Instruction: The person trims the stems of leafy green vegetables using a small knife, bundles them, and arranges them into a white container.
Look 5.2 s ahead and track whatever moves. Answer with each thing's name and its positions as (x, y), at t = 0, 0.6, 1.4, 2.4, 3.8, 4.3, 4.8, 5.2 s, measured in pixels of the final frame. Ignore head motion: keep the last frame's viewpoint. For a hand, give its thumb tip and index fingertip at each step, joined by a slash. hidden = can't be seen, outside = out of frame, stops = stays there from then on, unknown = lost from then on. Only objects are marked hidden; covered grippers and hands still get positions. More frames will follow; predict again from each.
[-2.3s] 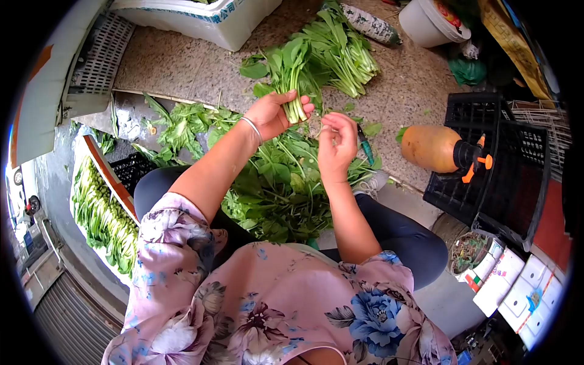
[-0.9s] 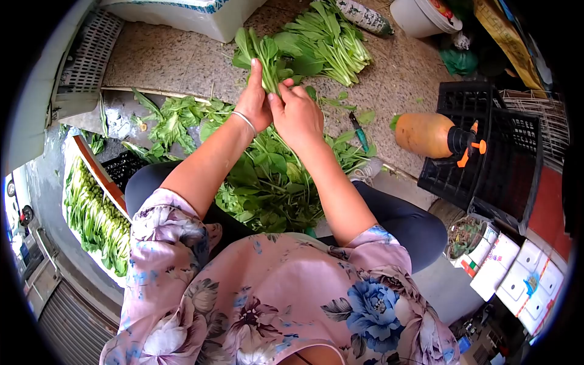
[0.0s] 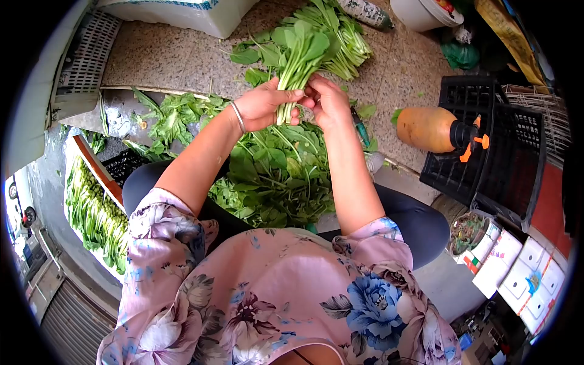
bunch of leafy greens: (299, 66) (267, 52) (271, 40) (277, 46) (260, 65) (257, 62) (258, 42) (259, 45)
leafy green stalk: hidden hidden hidden hidden (333, 46) (324, 32) outside hidden
left hand: (301, 91)/(307, 85) (286, 71)/(290, 72) (290, 46)/(303, 56) (319, 63)/(327, 63) (284, 82)/(283, 80) (295, 80)/(293, 79) (305, 52)/(307, 54) (295, 60)/(303, 64)
right hand: (313, 75)/(310, 74) (288, 90)/(292, 88) (304, 91)/(311, 90) (377, 76)/(347, 65) (351, 67)/(350, 69) (348, 59)/(346, 61) (349, 44)/(349, 45) (297, 85)/(301, 82)

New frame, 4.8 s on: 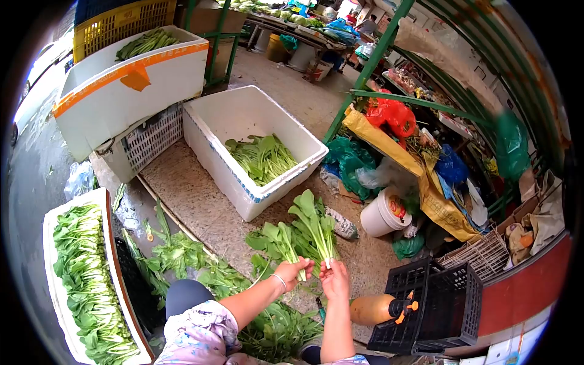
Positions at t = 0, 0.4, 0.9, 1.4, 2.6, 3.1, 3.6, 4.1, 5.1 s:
bunch of leafy greens: (281, 245) (283, 248) (282, 249) (288, 250) (289, 249) (275, 255) (272, 257) (282, 257) (295, 253)
left hand: (306, 260)/(306, 261) (301, 265)/(303, 267) (301, 268)/(303, 262) (309, 269)/(307, 264) (309, 273)/(308, 268) (293, 274)/(291, 272) (288, 272)/(284, 270) (296, 268)/(297, 267) (302, 269)/(304, 269)
right hand: (332, 260)/(332, 261) (298, 278)/(300, 277) (302, 282)/(304, 276) (335, 267)/(321, 261) (328, 275)/(313, 270) (312, 278)/(305, 277) (321, 268)/(327, 266) (318, 266)/(317, 266) (330, 258)/(340, 255)

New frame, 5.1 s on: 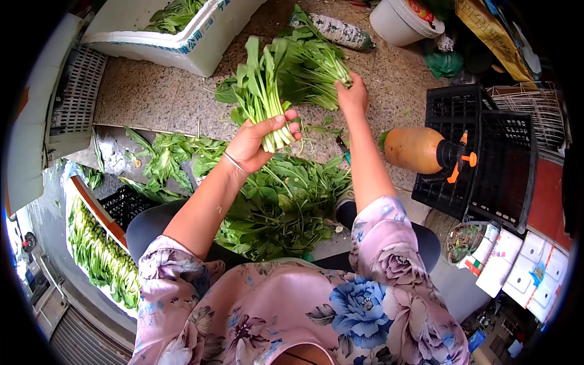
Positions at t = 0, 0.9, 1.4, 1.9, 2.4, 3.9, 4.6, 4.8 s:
bunch of leafy greens: (262, 94) (244, 106) (241, 105) (244, 107) (242, 106) (256, 105) (257, 105) (250, 105)
small handful of leafy greens: (327, 57) (319, 57) (325, 45) (325, 53) (316, 51) hidden hidden hidden
left hand: (280, 116)/(288, 112) (269, 119)/(275, 118) (267, 117)/(274, 117) (270, 120)/(276, 119) (270, 118)/(276, 118) (269, 111)/(274, 112) (285, 110)/(294, 113) (279, 105)/(290, 109)
right hand: (337, 81)/(352, 75) (332, 79)/(340, 81) (338, 58)/(337, 66) (329, 77)/(333, 79) (319, 75)/(328, 72) (333, 99)/(312, 97) (334, 111)/(310, 103) (346, 124)/(321, 114)

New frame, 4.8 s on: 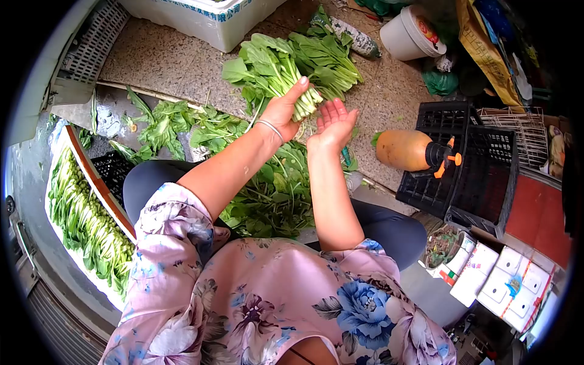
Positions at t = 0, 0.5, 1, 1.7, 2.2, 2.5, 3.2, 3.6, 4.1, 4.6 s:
bunch of leafy greens: (276, 75) (274, 82) (258, 80) (324, 119) (288, 233) (313, 213) (313, 119) (326, 122) stops
small knife with teal handle: (346, 153) (346, 153) (346, 153) (346, 153) (346, 153) (346, 153) (339, 145) (363, 114) (378, 146) (359, 144)
left hand: (304, 79)/(310, 86) (313, 90)/(320, 97) (298, 84)/(316, 92) (354, 154)/(353, 166) (314, 248)/(342, 221) (341, 234)/(361, 205) (337, 141)/(359, 114) (346, 146)/(365, 120) (353, 145)/(356, 118) (342, 148)/(355, 116)
right hand: (355, 108)/(334, 97) (333, 99)/(326, 98) (321, 75)/(315, 87) (382, 99)/(382, 109) (336, 223)/(341, 220) (432, 172)/(399, 136) (341, 153)/(348, 143) (362, 122)/(357, 114) (388, 161)/(402, 121) (369, 161)/(383, 124)

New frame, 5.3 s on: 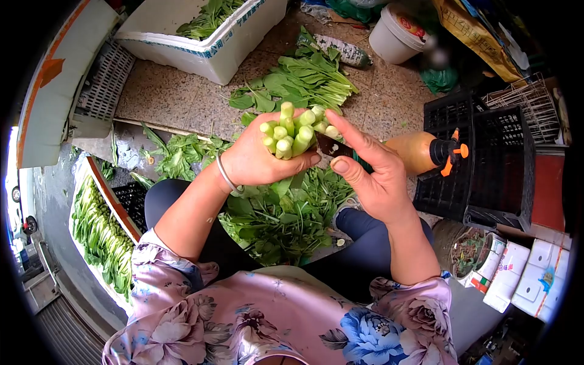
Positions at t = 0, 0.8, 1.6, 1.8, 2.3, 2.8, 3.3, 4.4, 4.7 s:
bunch of leafy greens: (288, 133) (302, 150) (298, 159) (299, 161) (300, 156) (282, 147) (269, 139) (257, 129) (256, 132)
small knife with teal handle: (345, 151) (353, 152) (341, 168) (338, 165) (348, 157) (368, 124) (336, 152) (329, 145) (330, 140)
left hand: (315, 163)/(320, 128) (319, 185)/(335, 156) (313, 189)/(317, 169) (312, 190)/(318, 171) (313, 177)/(326, 154) (306, 165)/(316, 140) (303, 147)/(309, 122) (296, 130)/(297, 98) (296, 131)/(297, 105)
right hand: (336, 162)/(337, 112) (358, 158)/(349, 119) (341, 181)/(326, 146) (338, 176)/(326, 147) (343, 168)/(338, 132) (365, 135)/(363, 111) (333, 163)/(325, 134) (323, 154)/(322, 120) (320, 146)/(320, 120)

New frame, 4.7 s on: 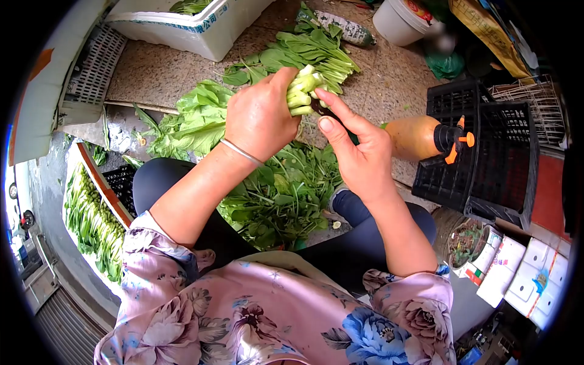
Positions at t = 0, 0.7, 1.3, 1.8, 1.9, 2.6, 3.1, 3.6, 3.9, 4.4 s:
bunch of leafy greens: (248, 107) (256, 105) (259, 106) (264, 97) (268, 95) (301, 103) (294, 149) (315, 194) (296, 185) (288, 129)
small knife with teal handle: (331, 117) (322, 125) (322, 110) (413, 74) (389, 85) (356, 115) (405, 109) (392, 143) (375, 119) hidden
left hand: (293, 106)/(294, 78) (310, 108)/(306, 80) (310, 104)/(304, 79) (314, 94)/(311, 67) (316, 95)/(313, 64) (321, 121)/(332, 78) (328, 150)/(344, 127) (355, 197)/(367, 190) (340, 182)/(354, 170) (315, 136)/(308, 107)
right hand: (320, 123)/(321, 94) (308, 132)/(322, 82) (307, 117)/(315, 81) (398, 83)/(407, 59) (394, 96)/(400, 66) (350, 131)/(353, 88) (371, 101)/(381, 98) (358, 154)/(357, 134) (337, 128)/(336, 132) (335, 70)/(332, 79)

